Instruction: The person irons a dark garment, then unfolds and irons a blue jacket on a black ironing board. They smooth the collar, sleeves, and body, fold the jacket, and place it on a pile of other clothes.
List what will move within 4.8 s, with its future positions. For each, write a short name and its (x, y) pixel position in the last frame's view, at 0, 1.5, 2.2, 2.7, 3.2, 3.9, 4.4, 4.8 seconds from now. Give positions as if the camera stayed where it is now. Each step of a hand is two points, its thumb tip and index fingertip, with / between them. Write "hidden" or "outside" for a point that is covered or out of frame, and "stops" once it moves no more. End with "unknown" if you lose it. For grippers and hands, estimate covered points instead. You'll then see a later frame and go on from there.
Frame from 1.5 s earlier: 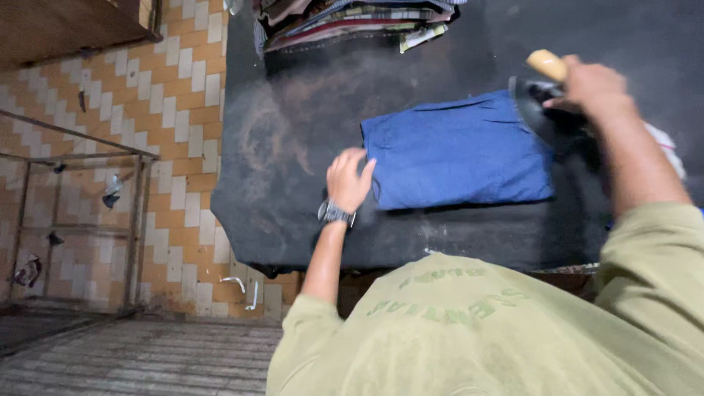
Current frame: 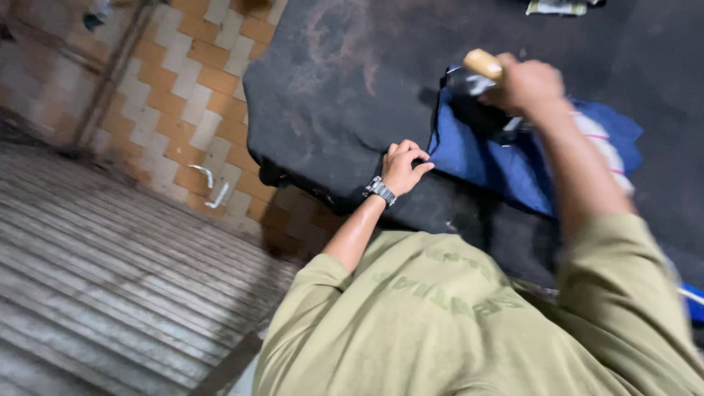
iron with wooden handle: (486, 99) outside (678, 193) stops
folded blue garment: (523, 160) (523, 160) (520, 148) (515, 155) (515, 152) outside outside outside
left hand: (431, 167)/(426, 160) (428, 146)/(418, 123) (436, 125)/(415, 120) (425, 148)/(409, 144) (434, 137)/(420, 146) outside outside (574, 34)/(588, 1)
right hand: (486, 97)/(508, 68) (694, 147)/outside (567, 194)/(584, 199) (556, 206)/(576, 215) (564, 199)/(579, 210) outside outside outside

